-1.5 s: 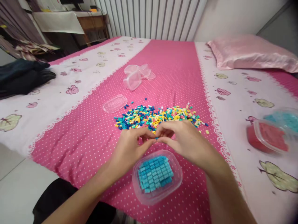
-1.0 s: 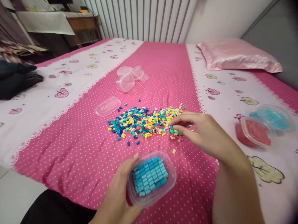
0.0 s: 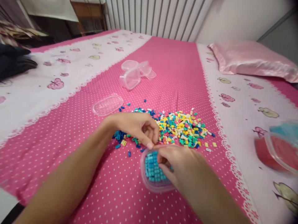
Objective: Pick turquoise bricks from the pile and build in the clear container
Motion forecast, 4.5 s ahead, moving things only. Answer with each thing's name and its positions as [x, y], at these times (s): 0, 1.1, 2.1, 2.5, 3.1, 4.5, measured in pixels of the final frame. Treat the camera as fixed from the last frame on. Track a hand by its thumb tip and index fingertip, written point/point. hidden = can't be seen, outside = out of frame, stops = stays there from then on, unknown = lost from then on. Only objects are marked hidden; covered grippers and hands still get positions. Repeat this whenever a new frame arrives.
left hand: [156, 149]/[155, 142] [149, 158]/[155, 148] [146, 158]/[153, 149] [149, 158]/[154, 148] [149, 156]/[153, 149] [152, 155]/[153, 148]
right hand: [168, 163]/[165, 168] [166, 164]/[156, 161] [160, 166]/[157, 168] [160, 164]/[158, 168] [157, 164]/[156, 170] [157, 165]/[157, 172]

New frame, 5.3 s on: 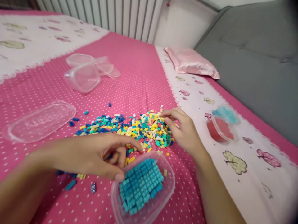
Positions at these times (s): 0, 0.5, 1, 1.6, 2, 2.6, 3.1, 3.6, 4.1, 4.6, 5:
clear plastic container with turquoise bricks: [143, 189] hidden hidden [142, 187] [142, 187] [143, 189] [142, 195] [140, 196] [140, 196] [140, 195] [142, 192]
right hand: [166, 118]/[160, 118] [164, 117]/[165, 113] [164, 123]/[162, 123] [161, 123]/[158, 122] [165, 124]/[160, 122] [161, 126]/[163, 123] [150, 176]/[143, 189] [152, 181]/[143, 192] [147, 180]/[143, 188] [147, 181]/[139, 187] [167, 122]/[162, 123]

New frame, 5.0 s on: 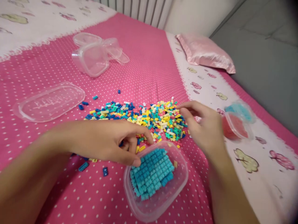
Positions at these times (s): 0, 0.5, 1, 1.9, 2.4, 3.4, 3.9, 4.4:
small turquoise brick: hidden hidden hidden [168, 121] [163, 166] hidden hidden hidden
left hand: [143, 165]/[146, 155] [146, 162]/[154, 146] [145, 161]/[153, 144] [145, 163]/[154, 145] [147, 165]/[152, 153] [144, 164]/[154, 148] [145, 164]/[155, 152] [145, 164]/[153, 154]
right hand: [182, 111]/[177, 111] [163, 118]/[158, 114] [167, 117]/[164, 116] [169, 124]/[168, 120] [166, 158]/[163, 169] [171, 162]/[166, 168] [160, 161]/[166, 173] [163, 161]/[165, 171]

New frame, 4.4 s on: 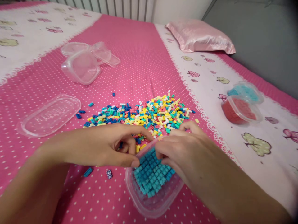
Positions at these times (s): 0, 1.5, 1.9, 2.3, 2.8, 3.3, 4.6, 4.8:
clear plastic container with turquoise bricks: [156, 177] [156, 180] [157, 180] [157, 184] [156, 191] stops
small turquoise brick: hidden hidden [163, 117] [162, 129] [172, 142] [170, 175] hidden hidden
left hand: [144, 164]/[153, 152] [138, 172]/[151, 150] [140, 169]/[151, 149] [140, 171]/[151, 148] [137, 173]/[151, 150] stops
right hand: [164, 157]/[166, 167] [160, 119]/[157, 116] [162, 120]/[165, 120] [161, 132]/[166, 133] [173, 143]/[181, 148] [177, 170]/[174, 180] [174, 165]/[166, 173] [174, 166]/[168, 174]

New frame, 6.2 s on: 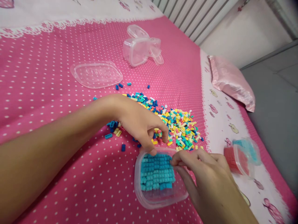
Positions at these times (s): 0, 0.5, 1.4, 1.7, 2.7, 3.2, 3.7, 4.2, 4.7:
small turquoise brick: hidden hidden hidden hidden hidden hidden [184, 127] [176, 161] hidden
left hand: [154, 156]/[164, 146] [155, 156]/[164, 146] [153, 155]/[164, 145] [154, 154]/[165, 146] [165, 112]/[162, 115] [168, 123]/[166, 125] [168, 123]/[165, 125] stops
right hand: [182, 165]/[174, 167] [179, 163]/[172, 166] [181, 167]/[174, 171] [181, 172]/[176, 177] [172, 122]/[166, 116] [176, 122]/[172, 117] [185, 131]/[183, 127] [184, 164]/[178, 169] [183, 154]/[179, 165]

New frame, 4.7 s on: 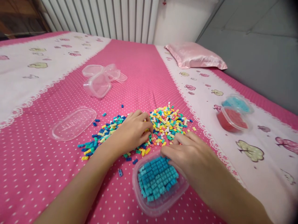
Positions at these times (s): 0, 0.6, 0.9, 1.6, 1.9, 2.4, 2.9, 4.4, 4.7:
small turquoise brick: hidden hidden hidden hidden [162, 132] [169, 152] hidden hidden hidden
left hand: [151, 132]/[151, 134] [151, 132]/[151, 134] [151, 132]/[151, 134] [155, 132]/[157, 133] [161, 132]/[160, 133] [165, 144]/[164, 130] [163, 141]/[163, 132] [155, 131]/[154, 126] [141, 120]/[140, 121]
right hand: [172, 151]/[172, 163] [169, 149]/[168, 160] [168, 149]/[169, 161] [169, 147]/[169, 157] [168, 135]/[165, 131] [177, 149]/[174, 152] [176, 151]/[176, 159] [173, 154]/[173, 160] [168, 142]/[168, 146]

